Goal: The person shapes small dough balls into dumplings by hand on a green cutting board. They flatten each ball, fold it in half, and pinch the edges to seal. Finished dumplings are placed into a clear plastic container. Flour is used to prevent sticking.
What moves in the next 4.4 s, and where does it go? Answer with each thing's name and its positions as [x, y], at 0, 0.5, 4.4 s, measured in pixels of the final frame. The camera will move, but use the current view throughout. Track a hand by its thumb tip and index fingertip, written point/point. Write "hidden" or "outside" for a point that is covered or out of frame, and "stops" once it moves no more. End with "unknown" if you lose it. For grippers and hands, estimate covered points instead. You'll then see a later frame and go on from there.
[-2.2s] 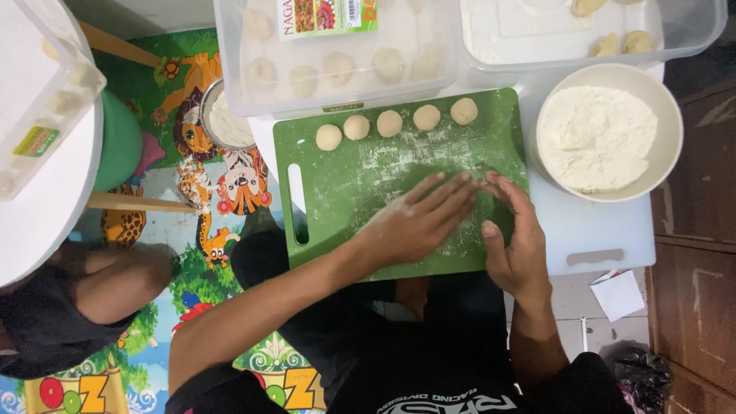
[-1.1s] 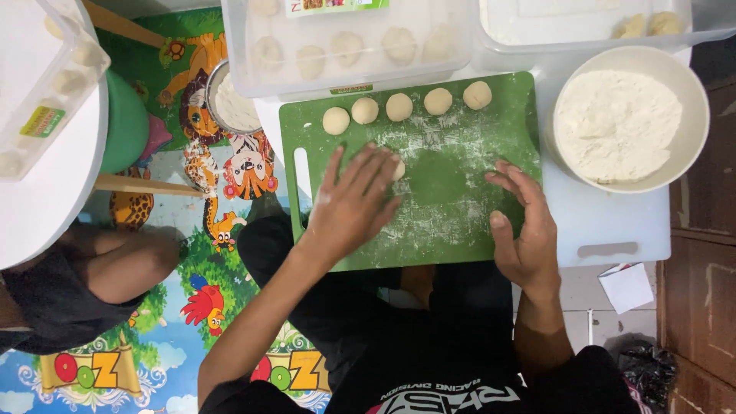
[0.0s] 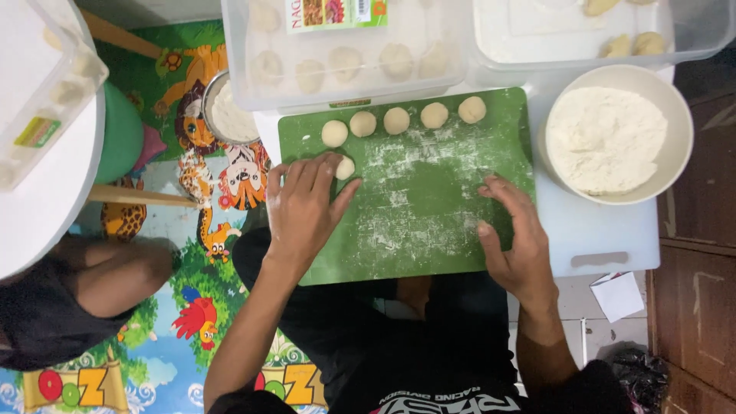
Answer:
left hand: [361, 177]/[339, 158] [398, 253]/[397, 234] [388, 252]/[390, 233]
right hand: [483, 219]/[493, 181] [653, 109]/[661, 72] [648, 33]/outside

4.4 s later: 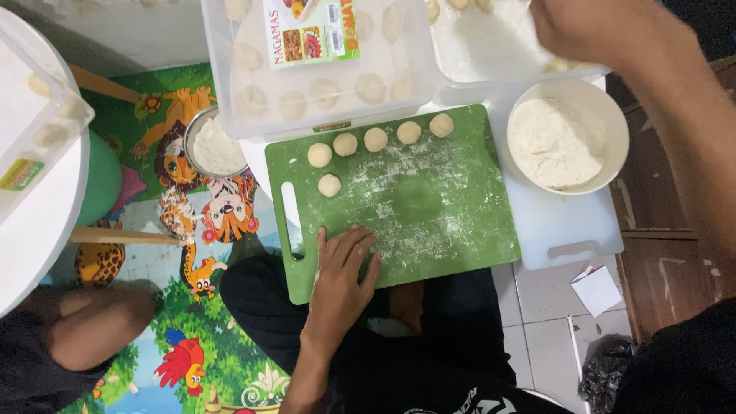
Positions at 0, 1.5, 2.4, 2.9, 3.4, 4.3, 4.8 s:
left hand: [378, 258]/[378, 239] [406, 240]/[406, 212] [428, 244]/[413, 207] [415, 247]/[420, 212] [420, 259]/[419, 222] [401, 262]/[413, 215] [399, 268]/[409, 221]
right hand: [570, 46]/[544, 14] [421, 220]/[410, 213] [421, 201]/[406, 191] [411, 197]/[414, 201] [459, 219]/[431, 219] [425, 208]/[426, 200] [436, 232]/[427, 218]

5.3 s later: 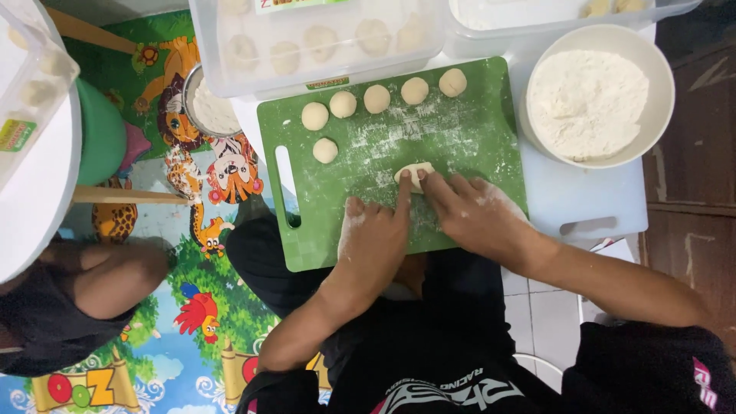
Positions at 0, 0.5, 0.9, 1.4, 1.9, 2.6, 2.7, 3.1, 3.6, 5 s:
left hand: [391, 229]/[403, 176] [401, 232]/[416, 175] [400, 216]/[415, 176] [399, 231]/[416, 180] [397, 232]/[413, 183] [383, 194]/[377, 171] [391, 198]/[390, 173] [403, 207]/[412, 177] [390, 217]/[410, 176] [399, 192]/[414, 167]
right hand: [437, 199]/[428, 186] [443, 193]/[434, 183] [448, 195]/[429, 177] [446, 181]/[436, 164] [433, 197]/[422, 185] [426, 205]/[421, 196] [425, 205]/[422, 194] [434, 204]/[421, 191] [438, 208]/[428, 198] [436, 229]/[431, 227]

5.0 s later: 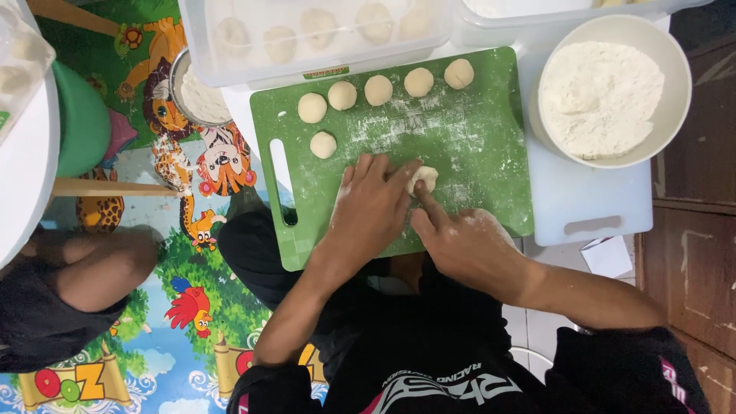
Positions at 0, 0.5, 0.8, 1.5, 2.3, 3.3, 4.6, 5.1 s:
oblong dough piece: [422, 179] [415, 181] [413, 180] [413, 181] [410, 186] [407, 183] [406, 192] [406, 189]
left hand: [402, 190]/[418, 165] [395, 211]/[420, 184] [394, 211]/[412, 181] [391, 212]/[415, 180] [394, 202]/[401, 193] [391, 222]/[411, 190] [370, 207]/[396, 186] [390, 219]/[411, 200]
right hand: [440, 231]/[435, 228] [441, 220]/[437, 217] [442, 225]/[442, 221] [439, 198]/[429, 167] [429, 231]/[423, 221] [440, 224]/[431, 200] [425, 237]/[429, 243] [430, 234]/[430, 234]

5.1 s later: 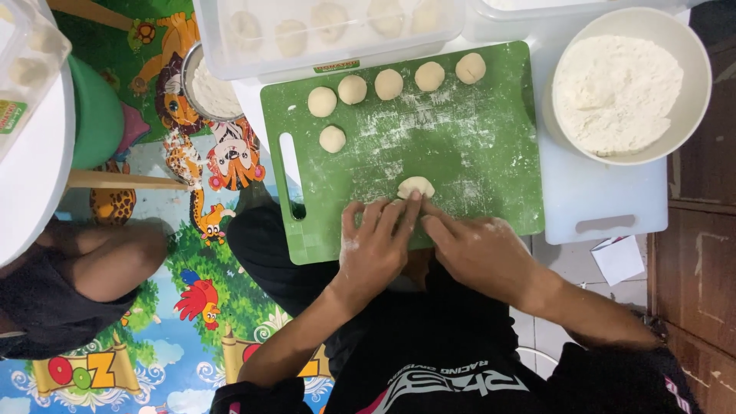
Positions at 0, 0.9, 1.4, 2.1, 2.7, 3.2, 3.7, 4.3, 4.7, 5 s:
left hand: [399, 217]/[421, 199] [401, 228]/[418, 206] [395, 236]/[414, 215] [410, 236]/[420, 213] [409, 225]/[415, 209] [411, 230]/[423, 200] [414, 224]/[422, 197] [413, 217]/[418, 179] [418, 211]/[416, 177] [424, 208]/[414, 176]
right hand: [439, 233]/[439, 233] [431, 206]/[411, 186] [455, 214]/[441, 199] [453, 207]/[436, 198] [459, 219]/[433, 202] [457, 218]/[442, 202] [450, 215]/[427, 188] [444, 207]/[431, 177] [458, 201]/[424, 188] [450, 195]/[423, 183]

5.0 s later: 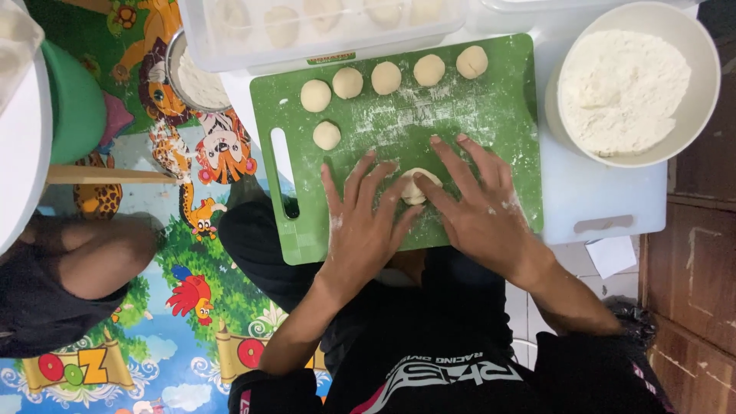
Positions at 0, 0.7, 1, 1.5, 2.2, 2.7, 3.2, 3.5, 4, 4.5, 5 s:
oblong dough piece: [419, 185] [416, 180] [417, 175] [419, 176] [412, 161] [414, 161] [663, 66] [603, 75] [599, 81] [659, 69] [648, 69]
left hand: [420, 206]/[409, 174] [416, 193]/[405, 173] [427, 211]/[417, 183] [404, 204]/[408, 169] [408, 191]/[410, 153] [403, 175]/[401, 150] [404, 198]/[401, 178] [406, 199]/[404, 180] [407, 196]/[403, 183] stops
right hand: [447, 193]/[418, 181] [456, 198]/[431, 179] [454, 188]/[432, 167] [457, 199]/[420, 169] [436, 175]/[409, 145] [431, 171]/[429, 158] [660, 75]/[687, 69] [654, 95]/[665, 76] [583, 99]/[610, 69] [620, 80]/[652, 55] [646, 73]/[641, 53]

